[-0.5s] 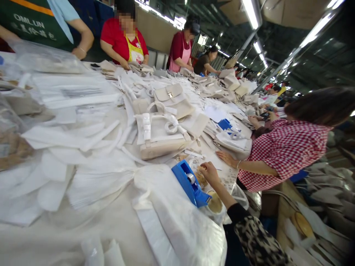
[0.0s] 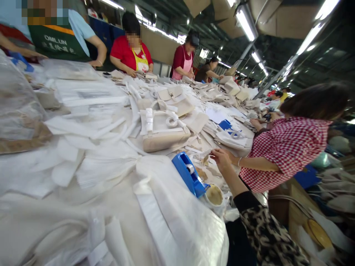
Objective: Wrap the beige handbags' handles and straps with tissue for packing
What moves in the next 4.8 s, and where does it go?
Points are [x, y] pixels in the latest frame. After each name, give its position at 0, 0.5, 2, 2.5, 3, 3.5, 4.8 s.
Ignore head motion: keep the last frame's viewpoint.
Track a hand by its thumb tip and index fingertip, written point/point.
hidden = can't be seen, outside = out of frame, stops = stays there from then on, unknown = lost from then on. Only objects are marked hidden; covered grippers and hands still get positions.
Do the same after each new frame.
brown hang tag with string: [206, 159] outside hidden hidden hidden outside [55, 246]
right hand: [212, 151]/[212, 153] [258, 243]/[253, 240] unknown

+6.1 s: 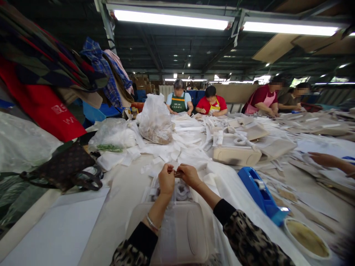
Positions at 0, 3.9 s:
beige handbag with wrapped straps: [236, 151] [231, 139]
left hand: [173, 172]/[174, 169] [218, 136]/[216, 139]
right hand: [178, 174]/[177, 175] [261, 141]/[256, 148]

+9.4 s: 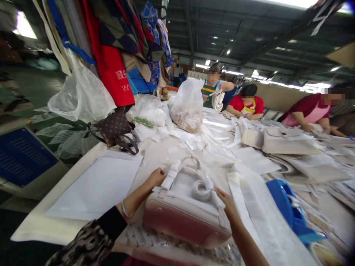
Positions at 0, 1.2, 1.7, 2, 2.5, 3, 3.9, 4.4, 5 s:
beige handbag with wrapped straps: [187, 207] [203, 184] [192, 202] stops
brown hang tag with string: hidden hidden hidden hidden outside [322, 222] [330, 256] [307, 260] [232, 163]
right hand: [214, 187]/[211, 186] [198, 158]/[197, 156] [323, 207]/[324, 210] [310, 203]/[311, 203] outside [354, 193]/[345, 194] [341, 244]/[323, 207] [293, 233]/[289, 223] [227, 157]/[226, 159]

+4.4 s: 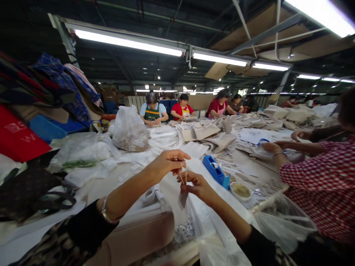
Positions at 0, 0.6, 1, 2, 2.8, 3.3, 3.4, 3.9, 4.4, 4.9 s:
beige handbag with wrapped straps: [139, 224] [139, 224] [139, 224] [139, 224] [139, 224] [139, 224] [139, 224] [139, 224] [139, 224] [136, 202]
brown hang tag with string: [183, 198] [166, 163] [163, 164] [155, 167] [149, 177] [158, 173] [159, 172] [161, 170] hidden hidden
left hand: [187, 164]/[190, 159] [152, 170]/[150, 172] [145, 183]/[148, 179] [147, 170]/[148, 168] [144, 174]/[148, 171] [148, 178]/[154, 176] [150, 180]/[154, 180] [148, 184]/[151, 183] [105, 209]/[108, 201] [104, 198]/[112, 195]
right hand: [182, 188]/[181, 184] [161, 161]/[162, 162] [149, 177]/[147, 181] [155, 168]/[155, 170] [148, 177]/[148, 177] [153, 173]/[151, 174] [153, 172]/[152, 172] [160, 167]/[160, 168] [177, 201]/[178, 192] [165, 181]/[165, 179]

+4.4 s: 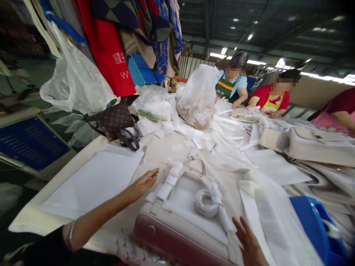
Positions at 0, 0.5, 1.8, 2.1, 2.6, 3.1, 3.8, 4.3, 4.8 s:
beige handbag with wrapped straps: [187, 218] [188, 194] [171, 191] [166, 190] [165, 195] [172, 184] [207, 194] [227, 205] [234, 201]
left hand: [160, 176]/[162, 167] [161, 164]/[166, 162] [168, 196]/[164, 173] [167, 198]/[163, 180] [150, 183]/[153, 182] [161, 200]/[163, 179] [172, 193]/[168, 183] [225, 214]/[233, 205] [223, 221]/[232, 212]
right hand: [240, 230]/[239, 212] [238, 196]/[233, 188] [189, 182]/[179, 183] [172, 192]/[174, 187] [176, 199]/[175, 188] [175, 198]/[170, 190] [232, 214]/[238, 194] [229, 218]/[245, 197] [235, 225]/[253, 201]

